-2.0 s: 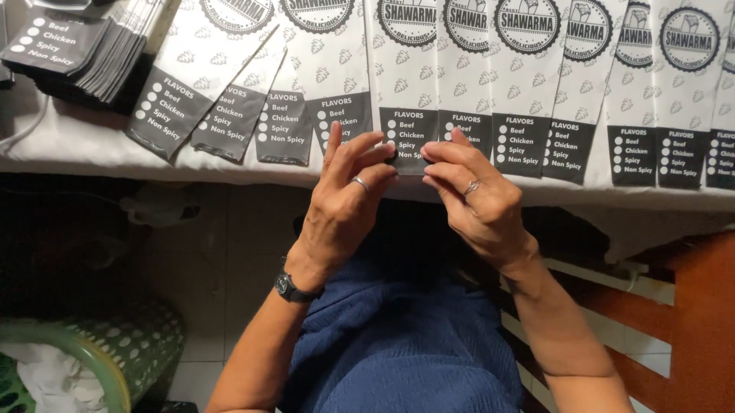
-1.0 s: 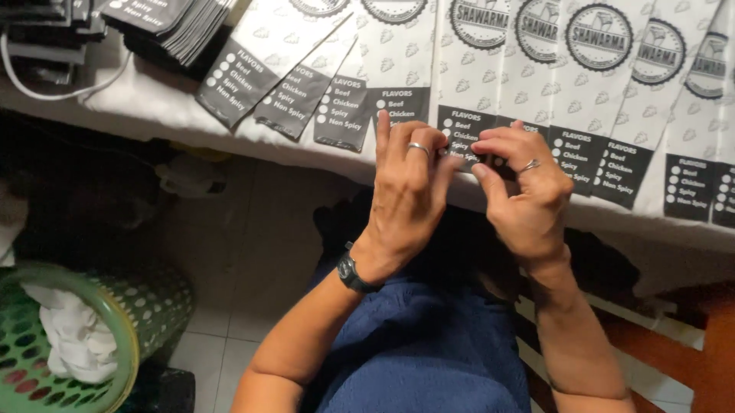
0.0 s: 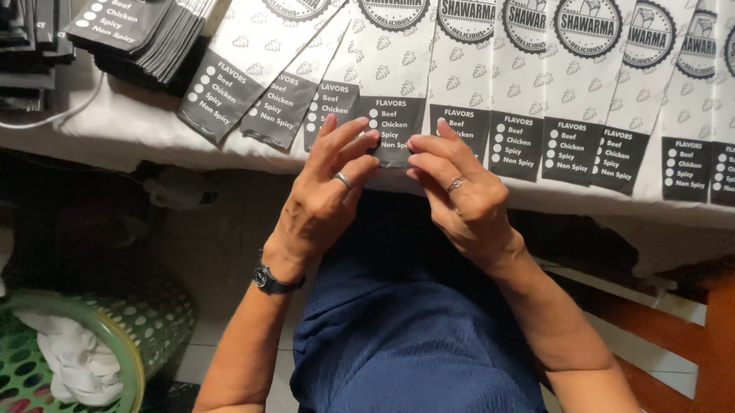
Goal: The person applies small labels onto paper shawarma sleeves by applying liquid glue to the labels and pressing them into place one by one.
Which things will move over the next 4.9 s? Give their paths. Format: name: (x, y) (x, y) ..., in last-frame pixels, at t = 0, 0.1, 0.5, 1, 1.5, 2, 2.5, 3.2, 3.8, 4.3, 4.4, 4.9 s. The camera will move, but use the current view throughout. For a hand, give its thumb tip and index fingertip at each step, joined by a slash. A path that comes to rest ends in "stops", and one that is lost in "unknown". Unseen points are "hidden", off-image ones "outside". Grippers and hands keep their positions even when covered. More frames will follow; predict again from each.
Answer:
white and black shawarma sleeve: (343, 57) (343, 57) (343, 57) (343, 57) (343, 57) (357, 49) (360, 47) (378, 53) (380, 51) (379, 52) stops
white and black shawarma sleeve: (393, 55) (394, 56) (394, 57) (395, 57) (393, 55) (456, 53) (494, 48) stops
left hand: (375, 164)/(375, 158) (374, 164)/(373, 160) (378, 148)/(368, 159) (369, 147)/(368, 140) (361, 146)/(372, 132) (396, 166)/(370, 122) (384, 171)/(355, 131) (363, 167)/(366, 143) (358, 159)/(357, 157) (361, 148)/(350, 145) (355, 149)/(348, 145) (351, 146)/(344, 134)
right hand: (406, 169)/(408, 160) (407, 166)/(408, 162) (407, 148)/(418, 159) (405, 149)/(411, 142) (407, 151)/(407, 139) (461, 153)/(456, 133) (397, 158)/(381, 137) (389, 176)/(390, 155) (393, 163)/(399, 161) (375, 146)/(395, 139) (380, 147)/(393, 142) (390, 152)/(393, 146)

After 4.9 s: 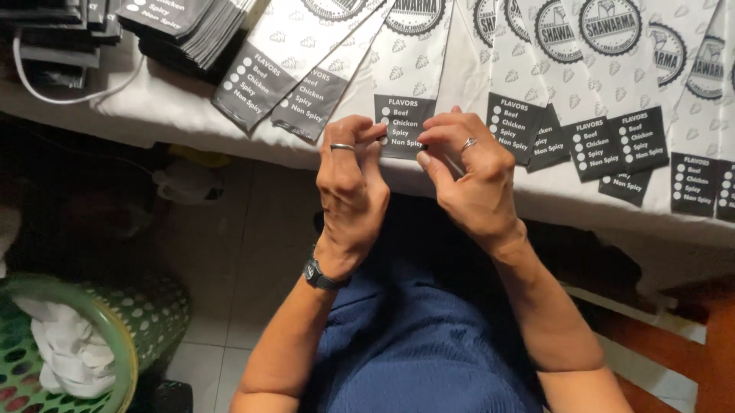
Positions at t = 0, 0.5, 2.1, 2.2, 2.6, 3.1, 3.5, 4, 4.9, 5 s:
white and black shawarma sleeve: (410, 55) (415, 54) (435, 65) stops
left hand: (377, 139)/(373, 126) (372, 129)/(368, 92) (406, 251)/(398, 255) (408, 239)/(407, 256) (415, 244)/(412, 256) (422, 250)/(417, 259) (423, 252)/(422, 263) (438, 262)/(429, 277) (440, 275)/(439, 284) (438, 274)/(436, 284)
right hand: (415, 147)/(419, 140) (442, 165)/(419, 139) (319, 151)/(314, 110) (315, 151)/(312, 106) (316, 159)/(314, 114) (342, 165)/(341, 123) (347, 162)/(347, 124) (373, 191)/(383, 198) (349, 283)/(353, 252) (351, 278)/(354, 253)

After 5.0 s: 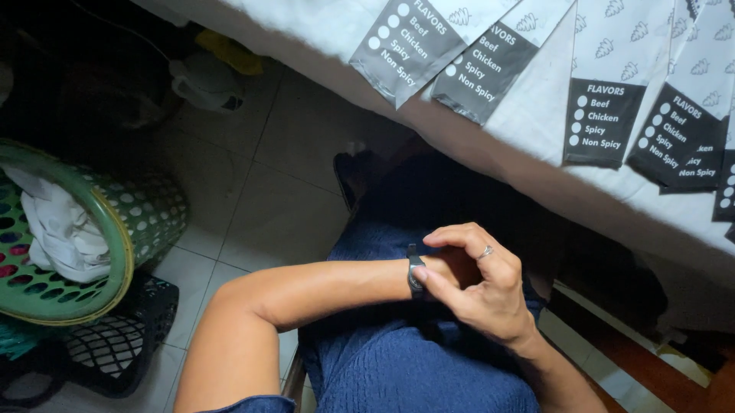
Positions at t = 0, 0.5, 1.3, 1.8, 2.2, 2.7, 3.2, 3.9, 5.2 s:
white and black shawarma sleeve: (535, 19) (535, 19) (535, 19) (535, 19) (535, 19) (551, 18) (576, 15) (578, 18) outside
left hand: (472, 262)/(467, 271) (443, 252)/(438, 259) (440, 258)/(432, 263) (484, 275)/(473, 280) (487, 282)/(473, 286) (465, 177)/(464, 142) (464, 101)/(481, 101) (471, 109)/(470, 103) (445, 103)/(465, 44)
right hand: (418, 267)/(430, 242) (421, 261)/(430, 242) (440, 257)/(437, 249) (434, 262)/(438, 249) (446, 250)/(448, 242) (463, 146)/(476, 106) (509, 140)/(516, 128) (518, 120)/(527, 133) (569, 136)/(558, 99)

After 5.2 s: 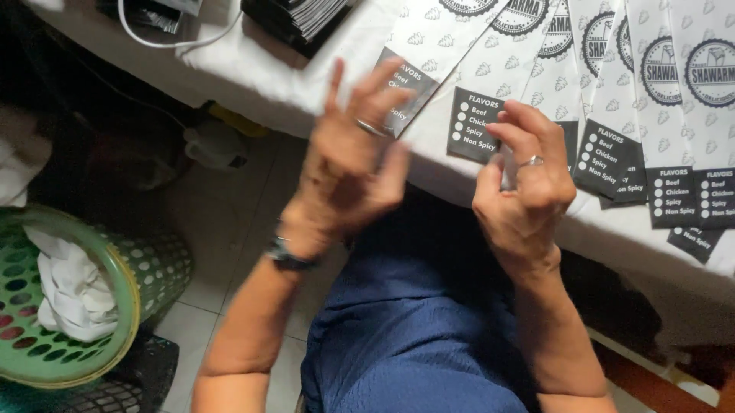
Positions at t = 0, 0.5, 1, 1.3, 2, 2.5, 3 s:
white and black shawarma sleeve: (442, 29) (459, 35) (458, 34) (455, 38) (455, 15) (455, 18) (468, 8)
left hand: (406, 139)/(412, 97) (388, 133)/(397, 107) (390, 131)/(386, 124) (389, 121)/(382, 122) (417, 127)/(432, 93) (410, 124)/(430, 96) (403, 116)/(395, 69)
right hand: (503, 157)/(487, 130) (419, 147)/(423, 129) (424, 144)/(424, 142) (424, 134)/(421, 142) (421, 136)/(426, 118) (415, 136)/(425, 118) (428, 131)/(431, 118)

